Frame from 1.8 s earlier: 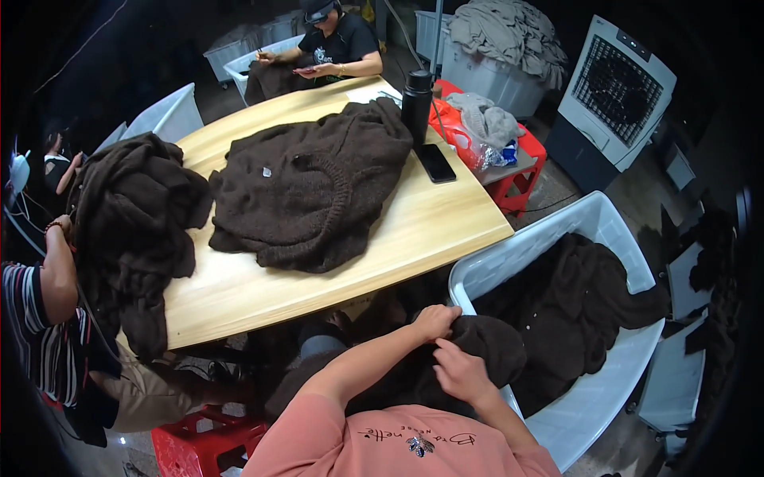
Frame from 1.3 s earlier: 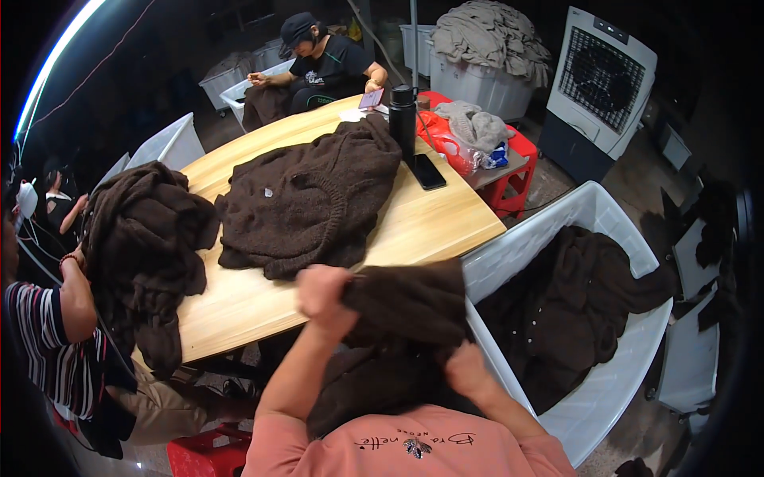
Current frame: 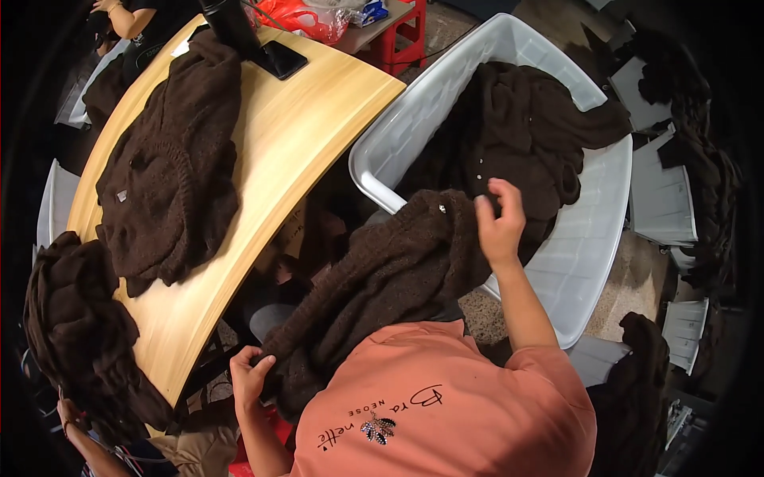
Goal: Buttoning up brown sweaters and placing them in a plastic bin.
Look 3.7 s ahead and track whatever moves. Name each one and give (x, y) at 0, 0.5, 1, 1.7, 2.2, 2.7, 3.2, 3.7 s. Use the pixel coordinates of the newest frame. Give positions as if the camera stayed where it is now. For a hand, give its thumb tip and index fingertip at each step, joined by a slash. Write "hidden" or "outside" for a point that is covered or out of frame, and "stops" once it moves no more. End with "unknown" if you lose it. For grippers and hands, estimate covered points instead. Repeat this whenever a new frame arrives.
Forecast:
brown knit button-up sweater: (382, 280) (363, 288) (362, 283) (349, 287) stops
left hand: (272, 359)/(264, 358) (263, 365)/(265, 363) (338, 312)/(337, 307) (319, 312)/(323, 309) (322, 325)/(321, 317) (317, 330)/(317, 318) (314, 330)/(314, 323) (314, 322)/(316, 321)
right hand: (479, 199)/(488, 186) (463, 212)/(460, 199) (363, 323)/(346, 318) (348, 326)/(336, 326) (341, 319)/(331, 317) (342, 322)/(334, 316) (336, 320)/(331, 316) (335, 318)/(322, 311)

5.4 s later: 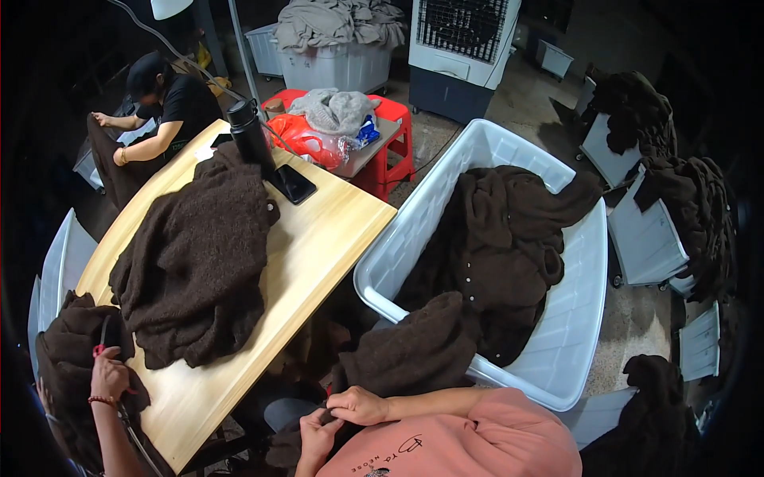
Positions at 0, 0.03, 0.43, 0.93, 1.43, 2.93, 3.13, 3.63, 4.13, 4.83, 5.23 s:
left hand: (339, 417)/(338, 417) (339, 417)/(338, 417) (329, 411)/(331, 413) (308, 406)/(307, 403) (312, 407)/(311, 405) (326, 407)/(328, 406) (326, 408)/(327, 404) (322, 413)/(325, 407) (326, 419)/(329, 408) (325, 417)/(324, 409) (319, 417)/(316, 415)
right hand: (333, 410)/(337, 410) (332, 409)/(335, 409) (331, 408)/(330, 402) (366, 414)/(353, 402) (352, 400)/(346, 391) (337, 413)/(337, 412) (337, 412)/(337, 411) (332, 412)/(328, 402) (341, 412)/(344, 408) (336, 406)/(339, 404) (357, 373)/(352, 370)

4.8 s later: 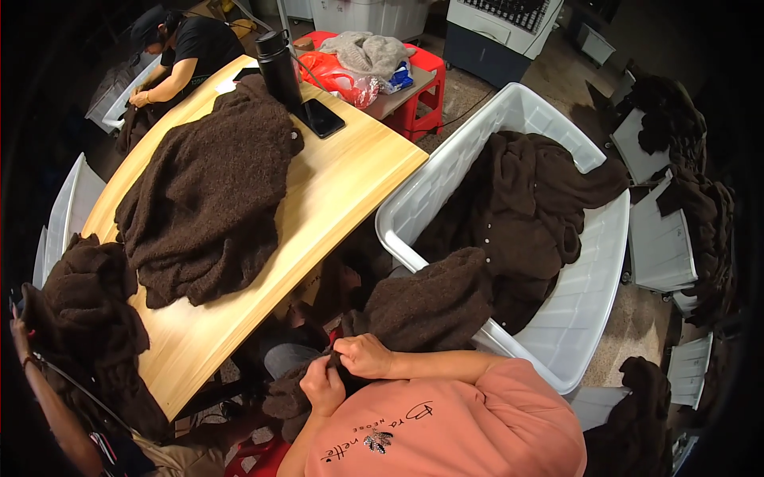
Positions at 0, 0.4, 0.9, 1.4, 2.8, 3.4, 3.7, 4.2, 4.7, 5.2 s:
brown knit button-up sweater: (400, 320) (391, 320) (400, 321) (368, 329) (394, 317) (386, 321) (364, 329) (361, 340) stops
left hand: (329, 365)/(329, 357) (323, 365)/(321, 362) (336, 368)/(335, 368) (313, 350)/(315, 349) (336, 357)/(339, 354) (336, 356)/(335, 351) (337, 359)/(337, 352) (329, 361)/(326, 357) (351, 365)/(349, 363) (302, 340)/(305, 335)
right hand: (342, 355)/(345, 352) (369, 321)/(364, 318) (349, 368)/(348, 364) (369, 361)/(362, 338) (354, 365)/(347, 362) (353, 353)/(345, 350) (356, 354)/(352, 350) (370, 337)/(356, 326) (345, 346)/(345, 345) (381, 350)/(368, 342)

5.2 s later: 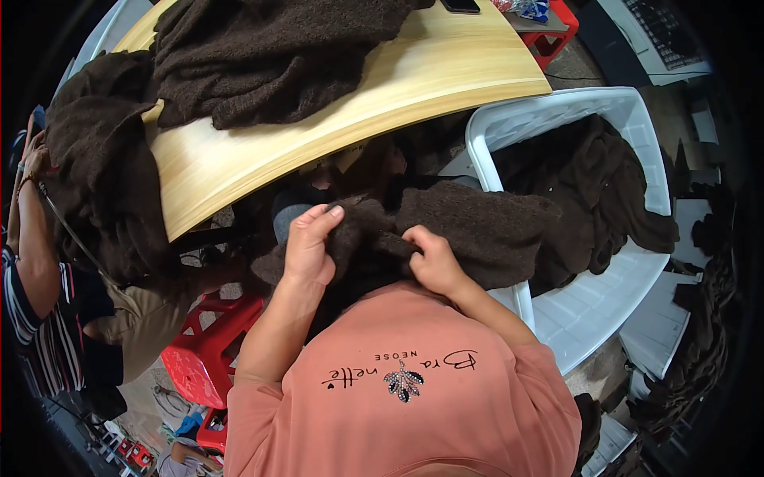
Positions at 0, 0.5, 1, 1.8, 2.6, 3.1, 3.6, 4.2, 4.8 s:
left hand: (340, 210)/(347, 205) (331, 211)/(338, 207) (380, 249)/(383, 250) (376, 253)/(379, 246) (376, 253)/(375, 247) (337, 247)/(338, 246) (316, 230)/(321, 226) (315, 223)/(319, 216) (373, 243)/(378, 243)
right hand: (414, 256)/(405, 241) (458, 242)/(448, 222) (399, 275)/(396, 267) (395, 255)/(388, 249) (406, 235)/(400, 227) (467, 266)/(459, 244) (447, 265)/(442, 246) (418, 260)/(417, 247) (398, 283)/(386, 277)

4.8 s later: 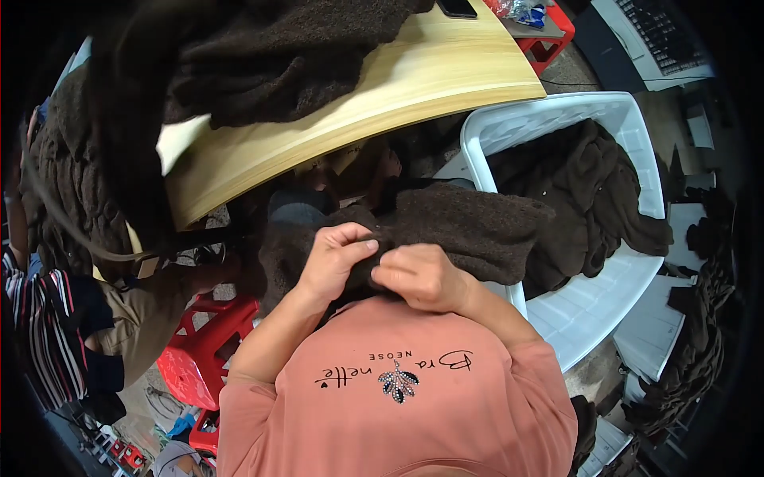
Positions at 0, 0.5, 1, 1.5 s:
left hand: (370, 242)/(375, 242) (372, 251)/(376, 246) (365, 255)/(370, 250) (363, 260)/(367, 258)
right hand: (394, 282)/(382, 275) (386, 253)/(384, 248) stops

